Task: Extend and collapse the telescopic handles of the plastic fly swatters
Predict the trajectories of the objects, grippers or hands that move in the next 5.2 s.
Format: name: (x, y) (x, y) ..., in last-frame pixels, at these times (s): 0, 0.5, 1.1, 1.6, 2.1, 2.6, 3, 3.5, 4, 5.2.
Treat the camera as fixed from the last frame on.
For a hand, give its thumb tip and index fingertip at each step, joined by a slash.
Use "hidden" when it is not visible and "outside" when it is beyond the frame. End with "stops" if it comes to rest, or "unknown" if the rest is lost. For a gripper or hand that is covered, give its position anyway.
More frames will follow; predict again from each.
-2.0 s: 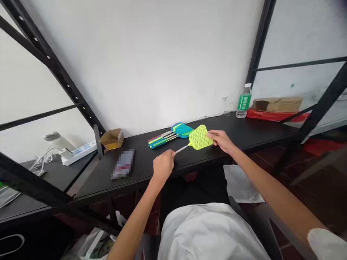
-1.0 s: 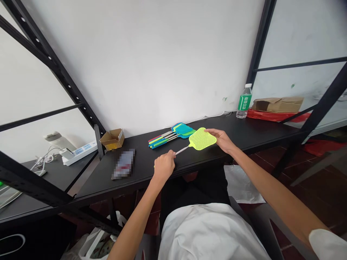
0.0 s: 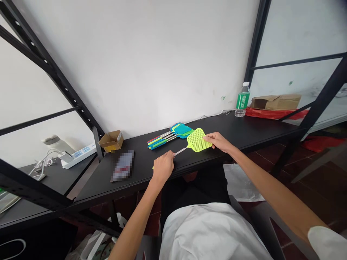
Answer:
yellow fly swatter: (188, 147) (190, 141) (172, 131) (173, 132) (173, 132) (179, 135) (184, 138) (180, 140) (171, 143) (173, 143)
bunch of colorful fly swatters: (171, 135) (171, 135) (171, 135) (174, 135) (174, 135) (179, 138) (184, 141) (182, 140) stops
left hand: (172, 155)/(173, 159) (173, 154)/(175, 152) (159, 138)/(160, 137) (166, 142)/(160, 136) (167, 143)/(161, 137) (187, 150)/(173, 146) (202, 157)/(188, 149) (200, 159)/(193, 142) (184, 164)/(180, 149) (180, 161)/(177, 146)
right hand: (202, 139)/(204, 144) (208, 129)/(206, 135) (209, 127)/(205, 132) (209, 127)/(205, 133) (208, 128)/(204, 134) (207, 130)/(203, 135) (202, 137)/(201, 140) (191, 150)/(186, 140) (195, 148)/(191, 140) (197, 152)/(189, 141)

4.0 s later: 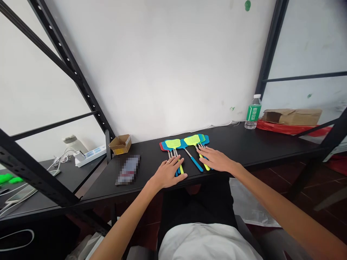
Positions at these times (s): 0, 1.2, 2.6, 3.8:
left hand: (187, 175)/(185, 159) (184, 171)/(182, 156) (181, 170)/(171, 158) (180, 168)/(172, 158)
right hand: (200, 159)/(196, 150) (202, 164)/(195, 151) (211, 164)/(207, 156) (206, 159)/(200, 148)

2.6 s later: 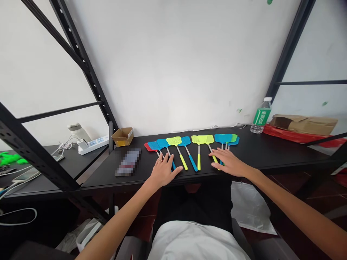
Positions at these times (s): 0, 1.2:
right hand: (212, 164)/(209, 156) (208, 159)/(202, 148)

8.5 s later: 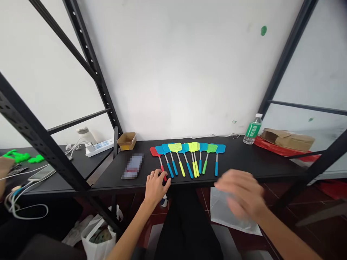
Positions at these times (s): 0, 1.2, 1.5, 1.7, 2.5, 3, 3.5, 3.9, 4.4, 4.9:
yellow fly swatter: (178, 156) (167, 155) (164, 154) (163, 154) (160, 151) stops
bunch of colorful fly swatters: (185, 157) (168, 156) (163, 155) (162, 155) stops
blue fly swatter: (217, 157) (180, 152) (173, 155) (174, 154) (186, 152) (199, 142) (200, 145) stops
left hand: (168, 178)/(167, 176) (175, 176)/(167, 163) (170, 175)/(166, 163) (169, 174)/(174, 165) (168, 169)/(171, 164) (192, 152)/(190, 149) (190, 151)/(190, 149) (189, 151)/(189, 153) (191, 152)/(189, 151) (188, 148)/(188, 156)
right hand: (225, 190)/(217, 186) (166, 165)/(171, 157) (172, 156)/(170, 154) (176, 157)/(175, 155) (184, 150)/(186, 153) (199, 139)/(198, 143) unknown

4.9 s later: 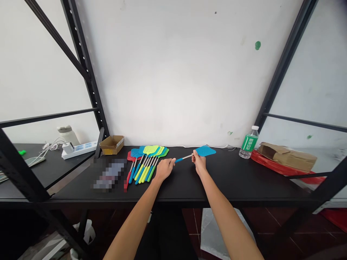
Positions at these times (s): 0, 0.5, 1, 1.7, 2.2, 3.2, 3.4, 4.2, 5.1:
left hand: (175, 158)/(174, 168) (175, 159)/(174, 162) (172, 157)/(172, 161) (174, 157)/(173, 161) (171, 155)/(167, 167) (174, 159)/(173, 161) stops

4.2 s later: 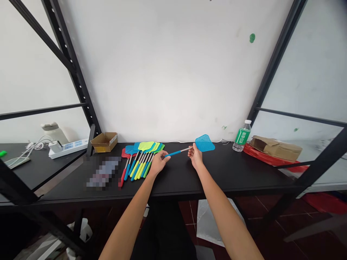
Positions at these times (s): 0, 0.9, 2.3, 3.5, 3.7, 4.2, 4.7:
right hand: (194, 142)/(190, 147) (194, 143)/(189, 149) (192, 146)/(194, 153) stops

